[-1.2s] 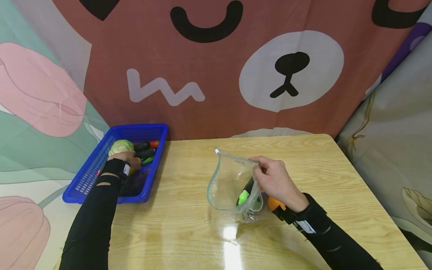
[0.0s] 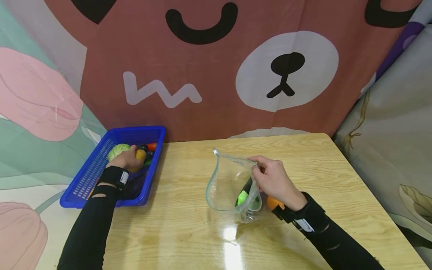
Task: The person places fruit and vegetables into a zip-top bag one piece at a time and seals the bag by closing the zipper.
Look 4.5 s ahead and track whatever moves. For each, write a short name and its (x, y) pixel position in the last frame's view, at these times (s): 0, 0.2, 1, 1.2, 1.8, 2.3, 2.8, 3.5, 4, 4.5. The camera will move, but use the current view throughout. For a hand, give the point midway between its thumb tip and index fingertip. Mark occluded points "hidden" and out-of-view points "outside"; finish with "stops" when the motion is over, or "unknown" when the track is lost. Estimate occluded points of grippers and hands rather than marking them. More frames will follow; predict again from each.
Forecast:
clear zip-top bag: (236, 188) (236, 188) (234, 183) (234, 185) (240, 189) (243, 194) (243, 194) (233, 188) stops
yellow potato: (143, 150) (145, 148) (199, 157) (211, 162) (235, 179) (241, 182) (242, 180) stops

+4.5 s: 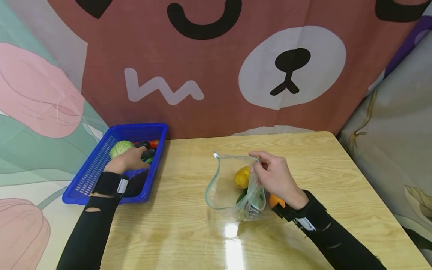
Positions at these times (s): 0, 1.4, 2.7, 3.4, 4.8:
plump purple vegetable with green tip: (136, 184) (131, 185) (183, 145) (228, 174) (251, 184)
left hand: (150, 158) (142, 181) (191, 145) (231, 176) (245, 185)

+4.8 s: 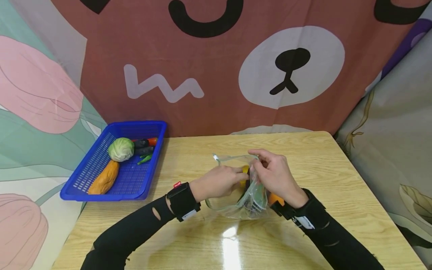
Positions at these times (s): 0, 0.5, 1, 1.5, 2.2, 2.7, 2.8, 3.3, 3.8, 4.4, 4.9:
slender dark eggplant: (140, 143) (140, 143) hidden hidden (147, 145) (146, 148) (147, 148) (147, 148) (150, 151) (144, 143) (142, 131)
left hand: (244, 183) (225, 157) (176, 134) (157, 138) (153, 148) (155, 157) (154, 157) (150, 160) (152, 155) (149, 145) (150, 130)

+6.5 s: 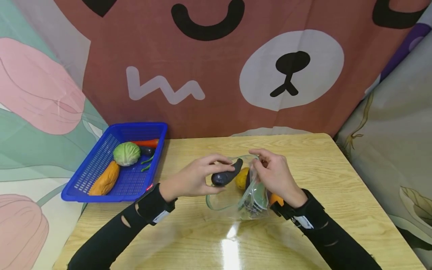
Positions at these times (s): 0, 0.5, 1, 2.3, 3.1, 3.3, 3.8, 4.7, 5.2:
slender dark eggplant: (227, 175) (241, 179) (238, 191) stops
left hand: (231, 181) (244, 186) (244, 183) (165, 132) (150, 149) (146, 148) (139, 152) (135, 155) (133, 152)

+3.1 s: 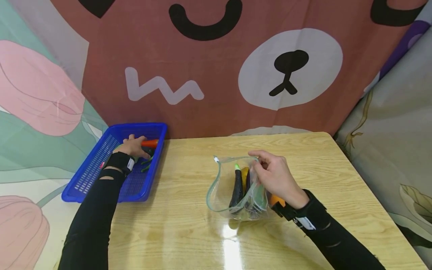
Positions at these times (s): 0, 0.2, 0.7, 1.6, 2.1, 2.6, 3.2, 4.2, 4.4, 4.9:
clear zip-top bag: (240, 188) (239, 188) (239, 190) (240, 189) (239, 189) (239, 189) (240, 188) (243, 193) (246, 189) (248, 185)
green cabbage: (126, 154) (126, 154) (130, 153) (133, 155) (130, 156) (145, 136) (190, 146) (230, 182) (232, 173) (235, 170)
left hand: (149, 149) (146, 148) (138, 153) (135, 155) (132, 152) (147, 134) (189, 145) (233, 171) (236, 168) (242, 171)
right hand: (251, 158) (251, 158) (253, 159) (252, 159) (251, 159) (250, 159) (253, 157) (253, 156) (253, 157) (255, 150)

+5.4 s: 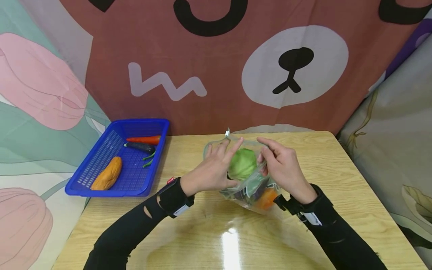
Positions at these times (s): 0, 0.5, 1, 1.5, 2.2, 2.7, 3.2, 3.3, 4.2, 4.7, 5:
clear zip-top bag: (249, 178) (245, 178) (237, 180) (238, 180) (239, 182) (240, 183) (239, 183) (239, 183) stops
green cabbage: (242, 164) (239, 176) stops
orange papaya: (107, 174) (107, 174) (107, 174) hidden hidden (115, 164) (125, 161) (126, 160) (154, 126) (181, 131) (208, 151)
left hand: (243, 163) (233, 155) (186, 129) (146, 145) (124, 167) (123, 171) (125, 160) (127, 157) (157, 129) (188, 133) (215, 154)

